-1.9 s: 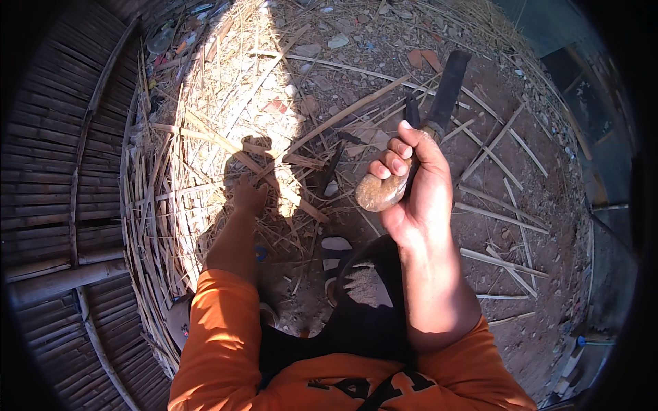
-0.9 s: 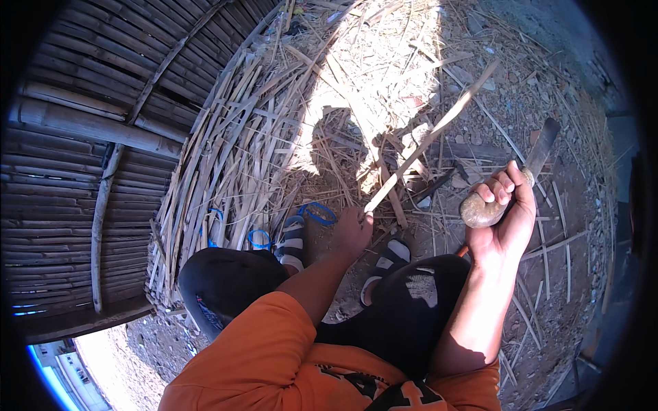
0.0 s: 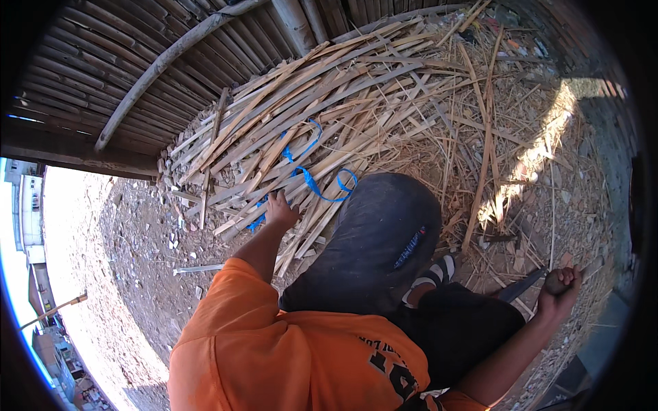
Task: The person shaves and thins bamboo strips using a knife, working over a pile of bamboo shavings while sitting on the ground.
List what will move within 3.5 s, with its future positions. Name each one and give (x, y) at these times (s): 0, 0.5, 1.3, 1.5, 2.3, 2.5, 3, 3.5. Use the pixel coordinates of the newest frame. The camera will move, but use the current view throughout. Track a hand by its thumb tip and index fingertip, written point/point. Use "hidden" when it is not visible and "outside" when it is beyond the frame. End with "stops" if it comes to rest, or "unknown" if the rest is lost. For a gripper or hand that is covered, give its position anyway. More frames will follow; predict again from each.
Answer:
machete with wooden handle: (563, 277) (570, 254) (569, 273) (566, 278) (563, 255) (561, 250) (564, 252) (563, 242)
long pale bamboo strip: hidden (327, 155) (327, 155) (327, 155) (327, 155) (327, 155) (310, 122) (258, 106)
flat cream bamboo slat: hidden hidden (279, 152) (279, 152) (283, 145) (290, 141) stops
blue plastic strap: (306, 177) (306, 177) (306, 177) (306, 177) (306, 177) (306, 177) (265, 117) (287, 101)
left hand: (296, 205)/(281, 188) (284, 209)/(275, 199) (322, 231)/(315, 217) (326, 229)/(316, 213) (298, 207)/(295, 197) (284, 194)/(280, 183) (252, 152)/(237, 162) (135, 135)/(119, 149)
right hand: (577, 267)/(576, 262) (570, 244)/(569, 251) (567, 261)/(565, 271) (564, 269)/(563, 274) (555, 245)/(554, 250) (552, 239)/(551, 245) (555, 242)/(553, 246) (554, 230)/(552, 235)

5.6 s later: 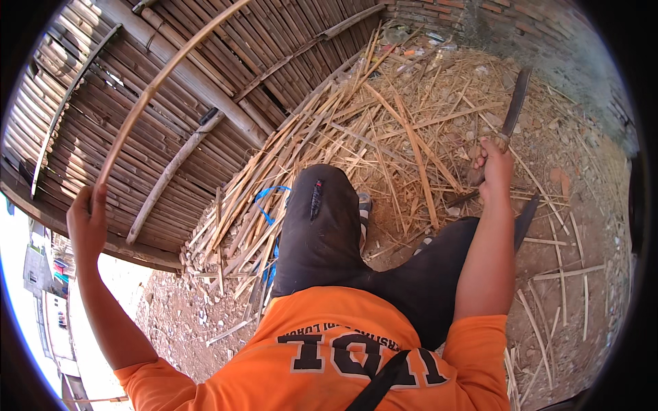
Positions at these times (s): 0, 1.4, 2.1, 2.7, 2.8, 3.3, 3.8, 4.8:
machete with wooden handle: (504, 136) (338, 195) (370, 158) (330, 202) (347, 186) (334, 199) (345, 187) (396, 139)
long pale bamboo strip: (159, 80) (342, 154) (338, 156) (338, 157) (339, 158) (343, 157) (343, 162) (332, 168)
left hand: (98, 180)/(96, 199) (266, 261)/(258, 269) (263, 262)/(253, 268) (254, 260)/(251, 274) (257, 258)/(254, 274) (262, 264)/(255, 274) (266, 268)/(257, 270) (262, 261)/(252, 263)
right hand: (481, 140)/(483, 144) (377, 201)/(375, 186) (387, 187)/(390, 173) (371, 204)/(371, 190) (380, 193)/(382, 181) (373, 199)/(374, 184) (379, 193)/(380, 182) (404, 168)/(410, 162)

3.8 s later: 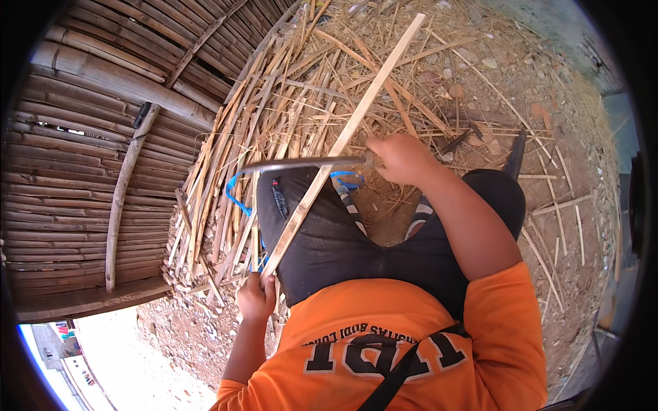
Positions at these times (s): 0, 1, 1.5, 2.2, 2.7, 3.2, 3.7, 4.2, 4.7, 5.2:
machete with wooden handle: (339, 160) (387, 90) (380, 98) (369, 99) (367, 101) (344, 142) (319, 169) (318, 180) (316, 201) (318, 208)
long pale bamboo strip: (344, 139) (333, 148) (337, 151) (338, 147) (338, 132) (327, 136) (324, 139) (337, 134) (347, 148) (340, 141)
left hand: (272, 276)/(262, 281) (264, 270)/(253, 275) (267, 273)/(256, 278) (266, 274)/(255, 278) (268, 272)/(257, 277) (272, 281)/(275, 292) (268, 278)/(271, 295) (271, 282)/(273, 296) stops
right hand: (382, 160)/(380, 146) (403, 124)/(408, 115) (393, 134)/(398, 118) (390, 135)/(391, 120) (389, 136)/(392, 124) (386, 158)/(383, 145) (367, 172)/(362, 158) (369, 170)/(363, 152) (368, 183)/(362, 166) (369, 188)/(361, 171)

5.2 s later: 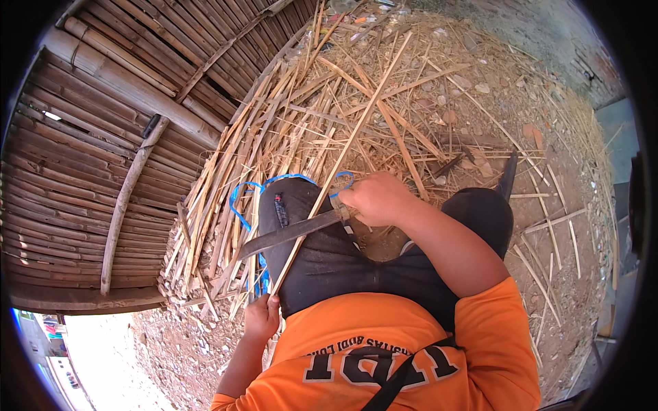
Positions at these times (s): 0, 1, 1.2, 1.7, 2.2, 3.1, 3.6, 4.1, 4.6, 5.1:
machete with wooden handle: (317, 223) (334, 208) (363, 135) (347, 166) (332, 176) (336, 176) (319, 205) (339, 184) (362, 136) (381, 115)
long pale bamboo strip: (339, 162) (362, 169) (360, 170) (341, 158) (319, 209) (315, 208) (339, 161) (347, 150) (344, 151) (334, 159)
left hand: (276, 297)/(272, 306) (277, 299)/(270, 303) (279, 297)/(272, 301) (275, 294)/(272, 306) (272, 294)/(271, 308) (272, 297)/(270, 307) (270, 297)/(269, 306) (267, 304)/(269, 320) (262, 303)/(269, 326) (262, 300)/(278, 321)
right hand: (365, 205)/(358, 189) (385, 203)/(377, 188) (397, 169)/(395, 151) (375, 189)/(374, 173) (368, 189)/(366, 172) (373, 179)/(368, 166) (369, 191)/(364, 175) (382, 171)/(382, 159) (389, 159)/(388, 143) (406, 150)/(408, 136)

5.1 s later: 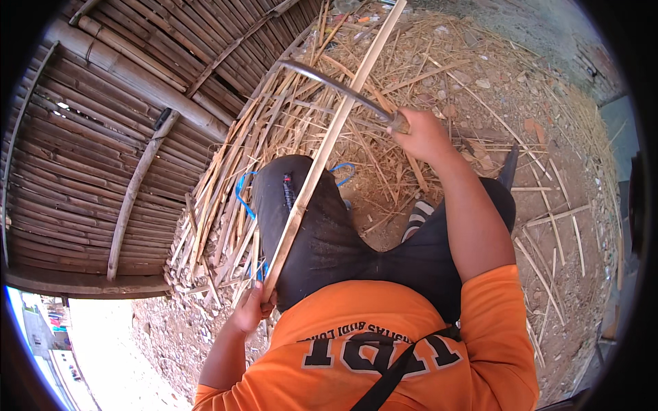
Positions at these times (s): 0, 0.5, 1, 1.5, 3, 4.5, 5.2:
machete with wooden handle: (368, 104) (322, 131) (333, 124) (381, 82) (465, 38) outside outside
long pale bamboo strip: (327, 147) (295, 146) (319, 151) (331, 140) (360, 61) (409, 62) (425, 60)
left hand: (258, 279)/(272, 302) (262, 216)/(280, 244) (285, 204)/(295, 237) (305, 172)/(305, 204) (325, 20)/(312, 20) (381, 10)/(365, 3) (402, 0)/outside
right hand: (392, 135)/(394, 122) (359, 144)/(365, 127) (375, 138)/(370, 119) (353, 107)/(364, 110) (440, 90)/(452, 93) (472, 28)/(482, 8) (492, 55)/(516, 44)

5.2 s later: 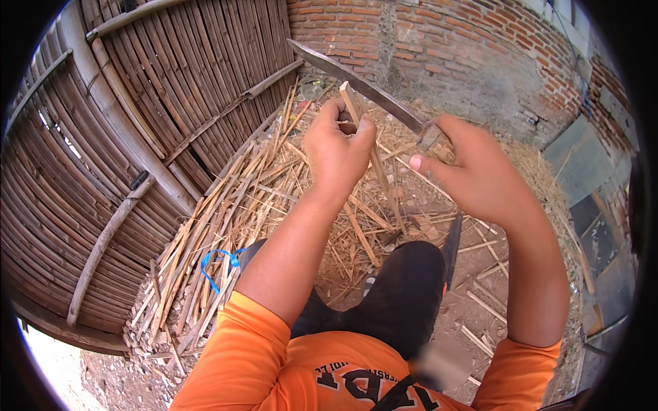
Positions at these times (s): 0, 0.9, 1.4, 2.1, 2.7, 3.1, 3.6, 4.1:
machete with wooden handle: (399, 111) (385, 176) (369, 195) (361, 203) (379, 199) (377, 194) (372, 199) (367, 203)
long pale bamboo strip: (377, 164) (361, 177) (336, 176) (324, 181) (347, 184) (342, 180) (335, 184) (327, 185)
left hand: (366, 119)/(353, 110) (344, 70)/(337, 59) (277, 66)/(291, 73) (261, 105)/(279, 101) (294, 96)/(306, 80) (285, 93)/(298, 82) (274, 100)/(287, 89) (253, 111)/(273, 102)
right hand: (420, 164)/(440, 149) (410, 202)/(413, 186) (395, 220)/(392, 207) (388, 224)/(387, 212) (413, 220)/(406, 199) (411, 216)/(405, 201) (402, 217)/(397, 201) (392, 217)/(387, 210)

